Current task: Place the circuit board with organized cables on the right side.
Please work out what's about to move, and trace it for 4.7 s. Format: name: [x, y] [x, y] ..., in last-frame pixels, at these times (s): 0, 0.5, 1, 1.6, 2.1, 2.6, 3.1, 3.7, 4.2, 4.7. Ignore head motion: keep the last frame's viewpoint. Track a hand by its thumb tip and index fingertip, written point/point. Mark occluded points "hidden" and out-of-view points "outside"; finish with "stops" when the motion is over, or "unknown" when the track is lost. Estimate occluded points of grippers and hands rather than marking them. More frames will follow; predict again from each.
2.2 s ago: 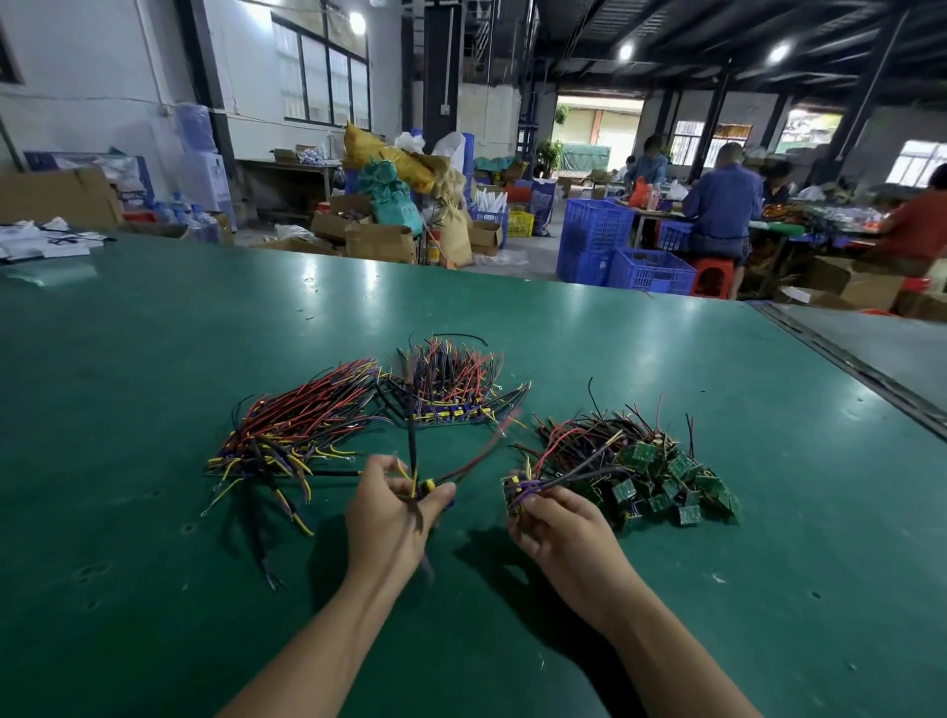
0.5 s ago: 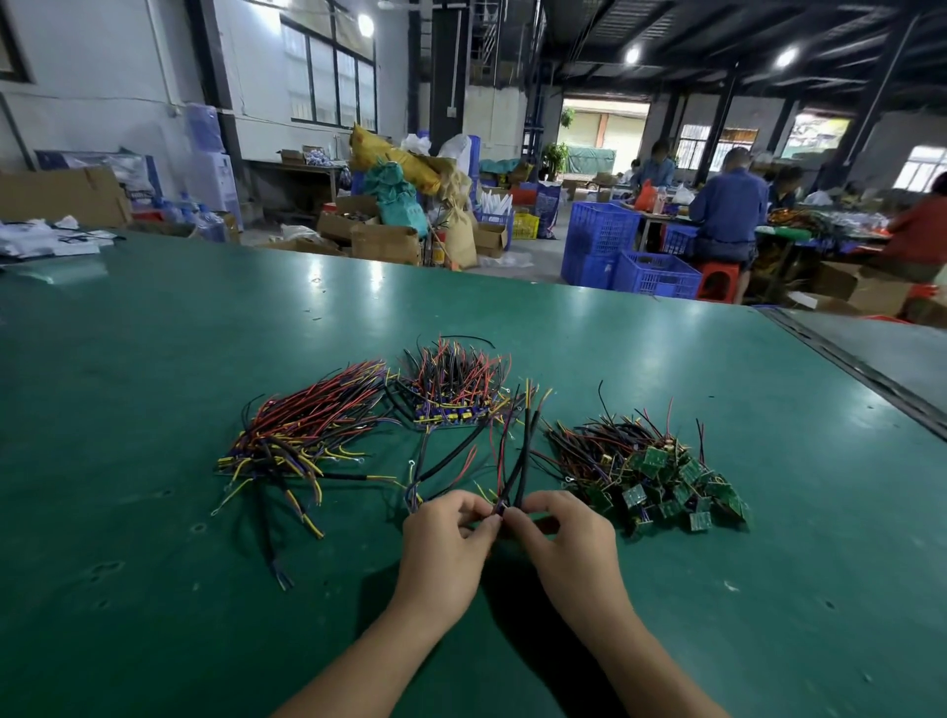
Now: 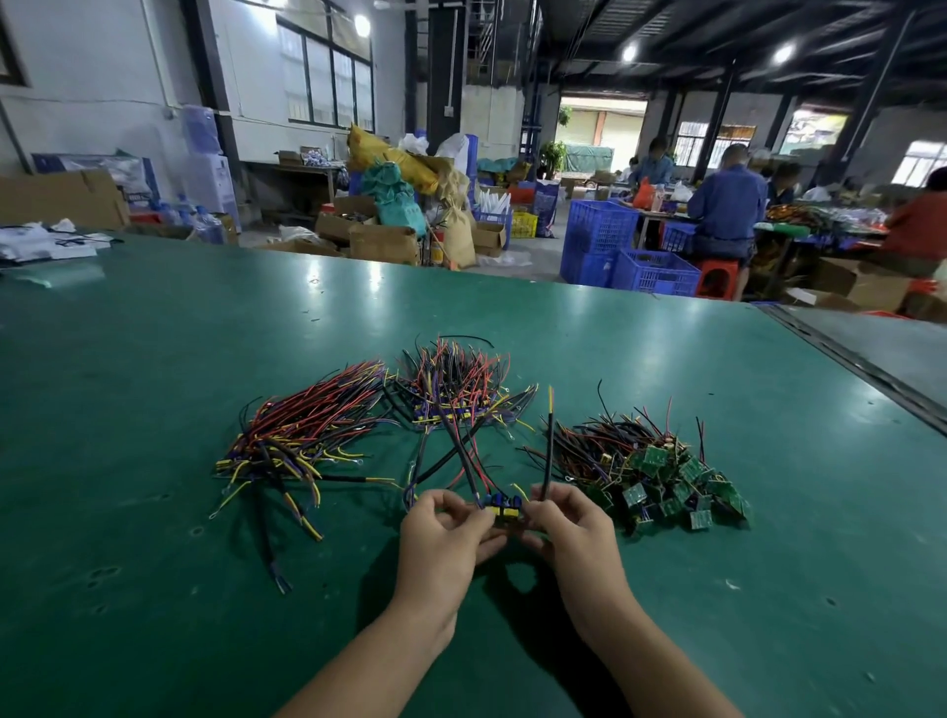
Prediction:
small circuit board piece with cables: [505, 508] [506, 513] [508, 514] [515, 512] [517, 524] [523, 523] [509, 527] [511, 539] [547, 540] [634, 465]
left hand: [486, 513]/[467, 508] [511, 514]/[497, 507] [510, 528]/[510, 513] [509, 518]/[511, 506] [521, 523]/[521, 482] [500, 498]/[510, 466] [536, 515]/[515, 508] [498, 489]/[486, 491] [370, 426]/[413, 446] [412, 491]/[405, 462]
right hand: [521, 506]/[524, 507] [511, 512]/[508, 502] [516, 518]/[505, 514] [527, 502]/[519, 495] [527, 526]/[507, 492] [502, 527]/[489, 493] [505, 547]/[502, 550] [507, 532]/[497, 515] [536, 533]/[518, 510] [634, 454]/[626, 430]

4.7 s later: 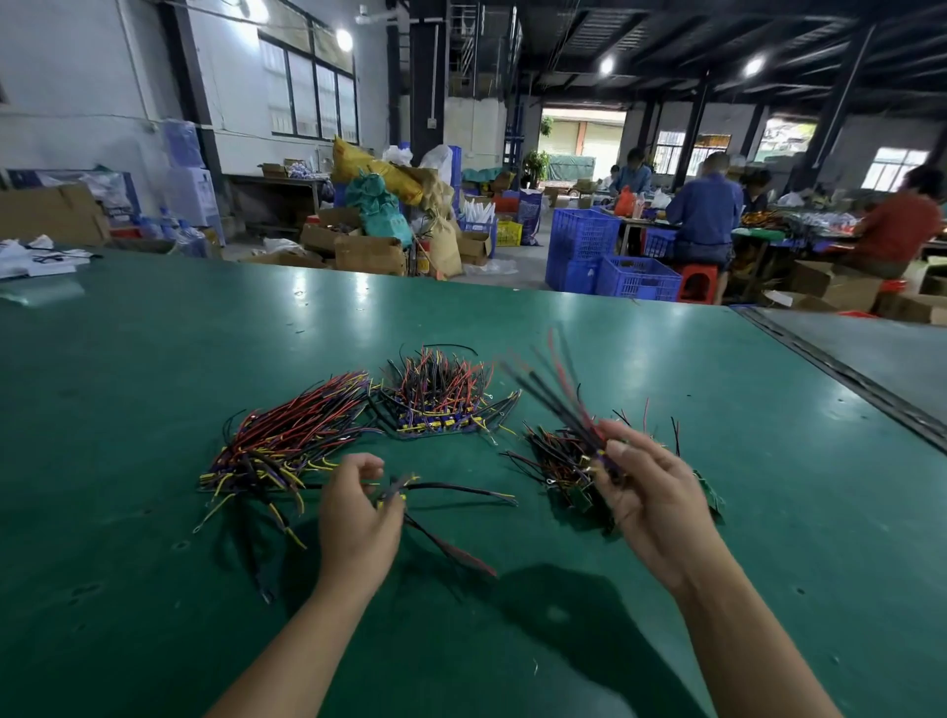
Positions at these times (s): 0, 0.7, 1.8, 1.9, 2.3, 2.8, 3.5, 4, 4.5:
small circuit board piece with cables: [607, 465] [657, 465] hidden hidden hidden hidden hidden hidden hidden
small circuit board piece with cables: [392, 496] [405, 505] [482, 523] [490, 520] [489, 505] [495, 511] [491, 525] [482, 528] [485, 532]
left hand: [395, 498]/[387, 469] [422, 501]/[415, 483] [481, 500]/[463, 522] [484, 499]/[471, 524] [485, 504]/[478, 524] [472, 516]/[505, 523] [493, 512]/[497, 499] [480, 521]/[488, 513] [481, 535]/[493, 524]
right hand: [607, 454]/[598, 432] [672, 419]/[648, 447] [487, 509]/[481, 520] [500, 505]/[491, 518] [493, 513]/[490, 504] [499, 512]/[493, 508] [499, 519]/[481, 502] [492, 525]/[485, 515] [496, 530]/[486, 521]

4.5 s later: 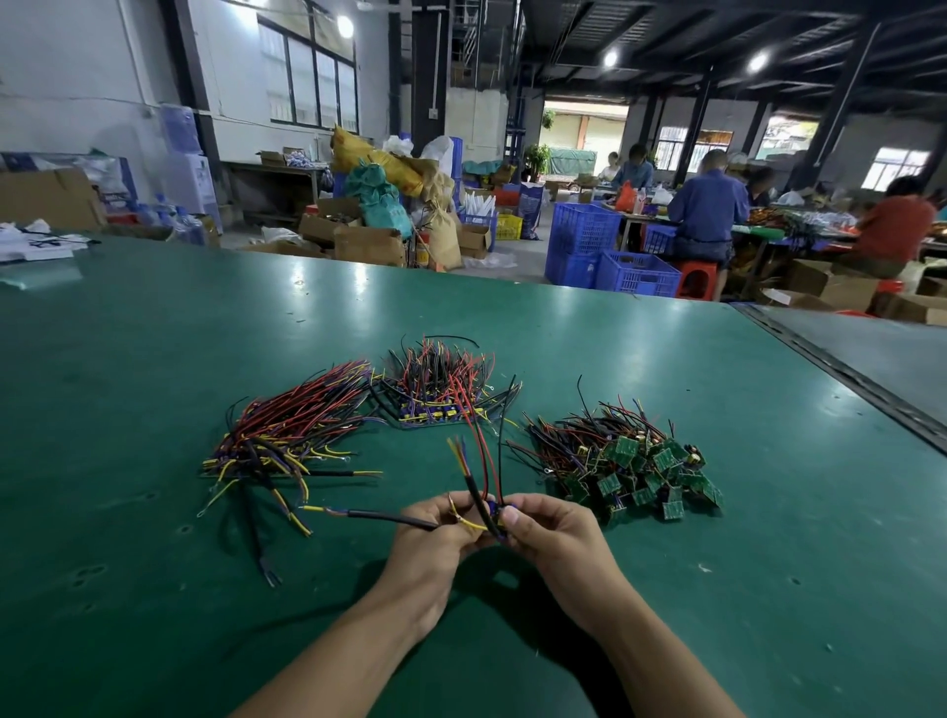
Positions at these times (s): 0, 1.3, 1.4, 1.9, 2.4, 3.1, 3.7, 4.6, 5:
small circuit board piece with cables: [490, 520] [490, 525] [498, 531] [499, 543] [482, 527] [482, 528] [476, 512] hidden hidden
left hand: [485, 524]/[497, 513] [488, 497]/[495, 502] [494, 498]/[496, 512] [491, 490]/[478, 536] [502, 483]/[498, 494] [470, 477]/[478, 511] [467, 467]/[487, 491] [487, 510]/[500, 525] [495, 497]/[501, 515]
right hand: [500, 518]/[490, 509] [502, 509]/[486, 492] [514, 498]/[498, 486] [524, 491]/[530, 472] [485, 510]/[476, 473] [507, 489]/[488, 467] [483, 510]/[464, 492] [547, 445]/[577, 432] [494, 509]/[505, 449]

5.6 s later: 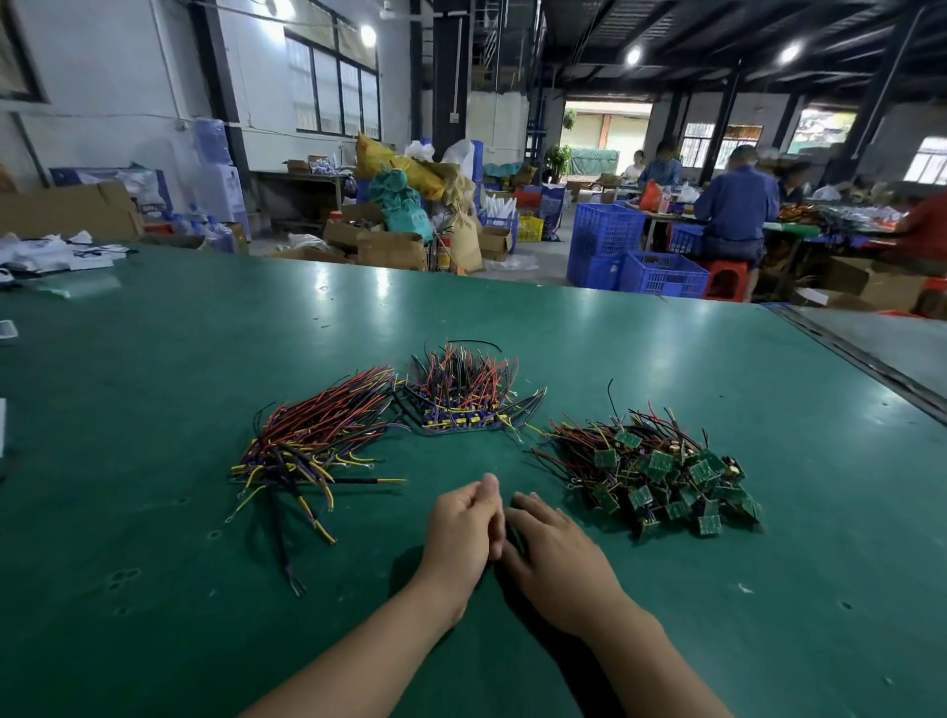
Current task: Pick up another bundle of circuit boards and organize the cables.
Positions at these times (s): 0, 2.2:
large green circuit board panel with cables: [311, 441] [476, 468]
left hand: [493, 476]/[498, 524] [461, 512]/[472, 505]
right hand: [495, 534]/[488, 506] [604, 459]/[546, 451]

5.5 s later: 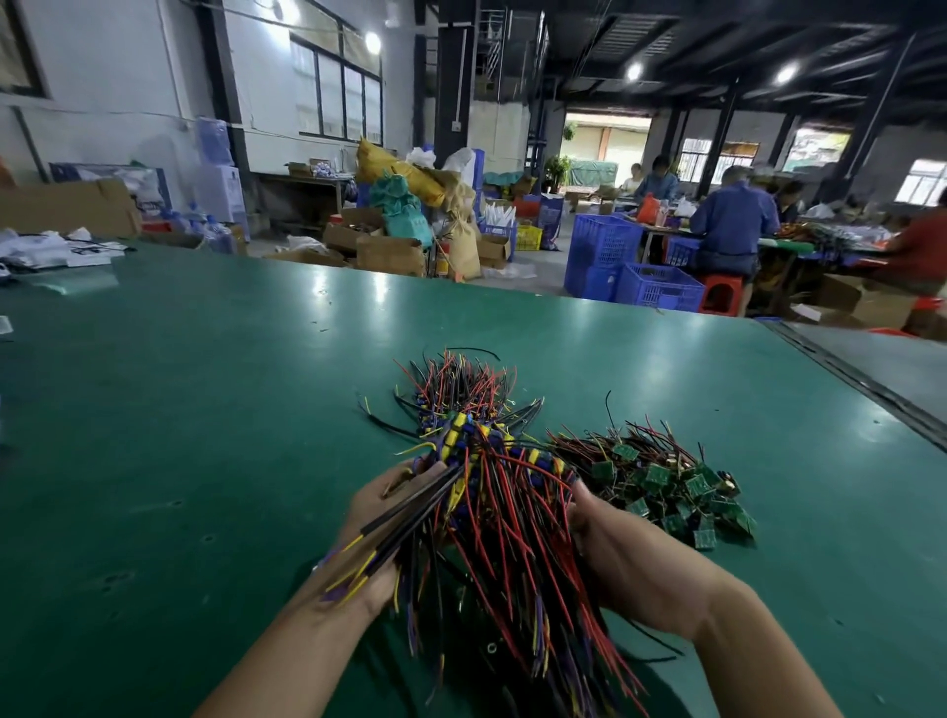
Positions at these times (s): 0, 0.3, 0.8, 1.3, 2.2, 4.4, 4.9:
large green circuit board panel with cables: [500, 496] [501, 494] [508, 520] [497, 518] [488, 517] [542, 539] [545, 536]
left hand: [445, 480]/[454, 470] [449, 465]/[459, 485] [329, 399]/[395, 421] [455, 441]/[441, 444] [453, 441]/[423, 479] [361, 427]/[383, 432] [366, 430]/[369, 440]
right hand: [554, 480]/[511, 520] [540, 456]/[516, 500] [535, 472]/[552, 528] [512, 478]/[523, 525] [519, 489]/[491, 517] [588, 474]/[511, 499] [593, 476]/[509, 511]

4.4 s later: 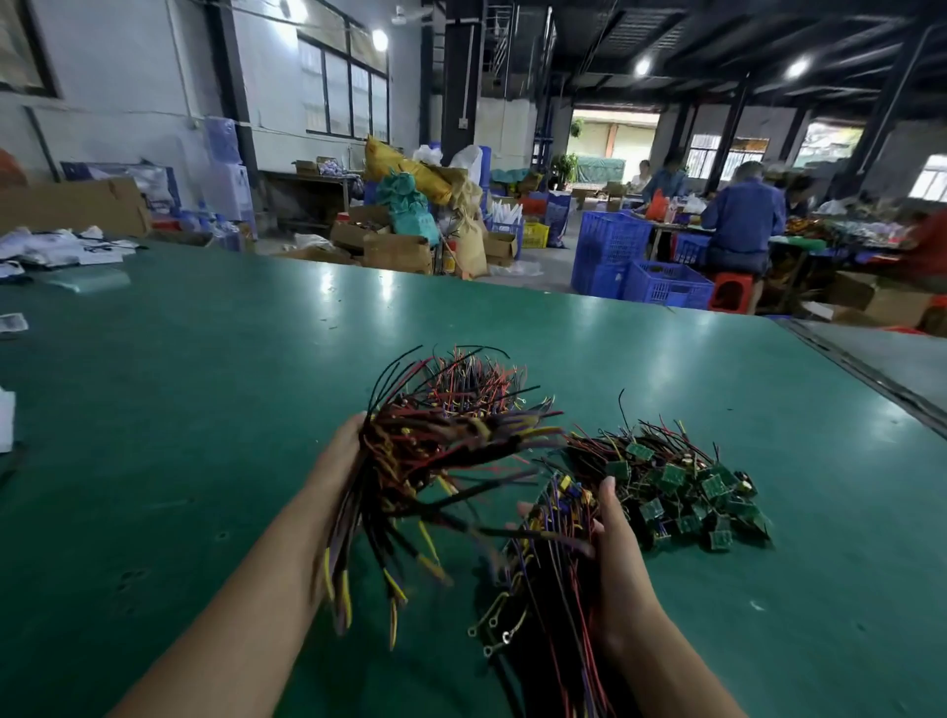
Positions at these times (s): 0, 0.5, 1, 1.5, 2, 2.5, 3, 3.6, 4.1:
large green circuit board panel with cables: [556, 540] [559, 538] [552, 538] [530, 536] [447, 456] [527, 487] [522, 518] [513, 511] [517, 511]
left hand: [374, 426]/[395, 431] [377, 429]/[381, 439] [392, 422]/[378, 411] [541, 501]/[528, 482] [399, 440]/[396, 447] [500, 497]/[496, 472] [451, 479]/[487, 506] [458, 497]/[485, 528] [451, 493]/[482, 528]
right hand: [604, 476]/[525, 500] [608, 477]/[523, 511] [608, 482]/[525, 509] [583, 480]/[501, 496] [547, 511]/[500, 514] [541, 496]/[516, 484] [525, 506]/[510, 496] [547, 497]/[521, 485] [518, 493]/[503, 529]

